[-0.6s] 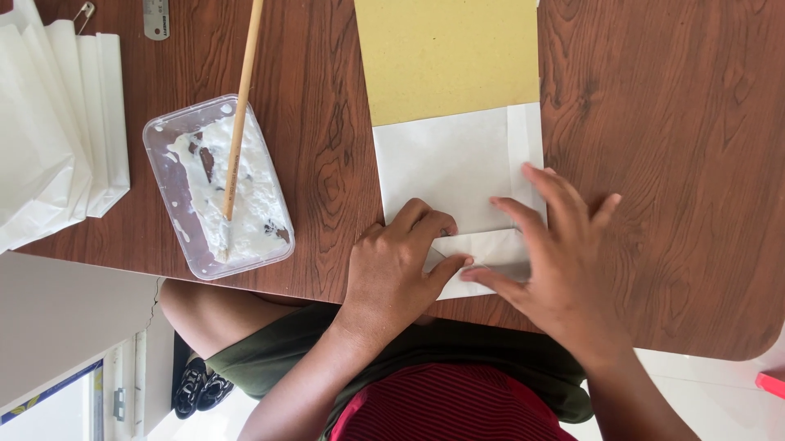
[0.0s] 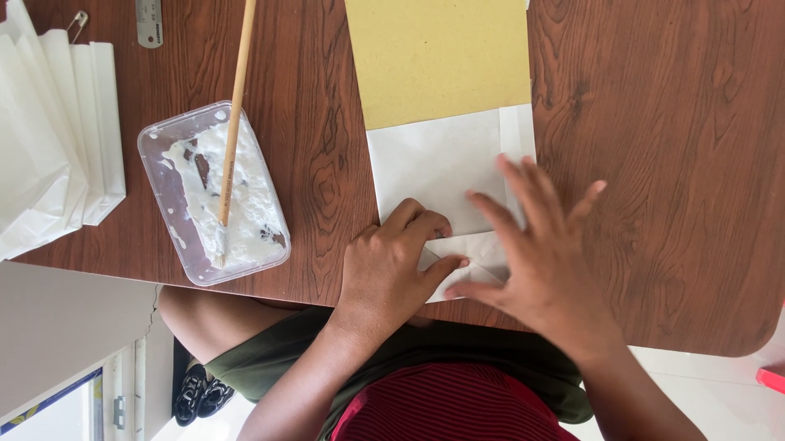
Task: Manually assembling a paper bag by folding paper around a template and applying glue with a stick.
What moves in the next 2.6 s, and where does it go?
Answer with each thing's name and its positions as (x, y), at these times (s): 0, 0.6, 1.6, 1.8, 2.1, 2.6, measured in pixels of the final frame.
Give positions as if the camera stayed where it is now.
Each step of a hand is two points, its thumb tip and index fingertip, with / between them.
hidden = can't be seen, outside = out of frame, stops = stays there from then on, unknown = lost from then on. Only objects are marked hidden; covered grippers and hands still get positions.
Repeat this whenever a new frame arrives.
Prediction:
white paper bag: (451, 198) (457, 201) (463, 247) (464, 260) (483, 276) (436, 317)
yellow cardboard template: (440, 61) (445, 53) (436, 78) (429, 90) (449, 61) (251, 64)
left hand: (456, 259)/(439, 232) (437, 287)/(442, 246) (434, 338)/(441, 329) (443, 360)/(443, 355) (394, 436)/(378, 342) (269, 267)/(295, 227)
right hand: (441, 300)/(473, 195) (462, 267)/(474, 232) (484, 382)/(466, 380) (489, 351)/(469, 331) (495, 390)/(510, 342) (483, 406)/(477, 339)

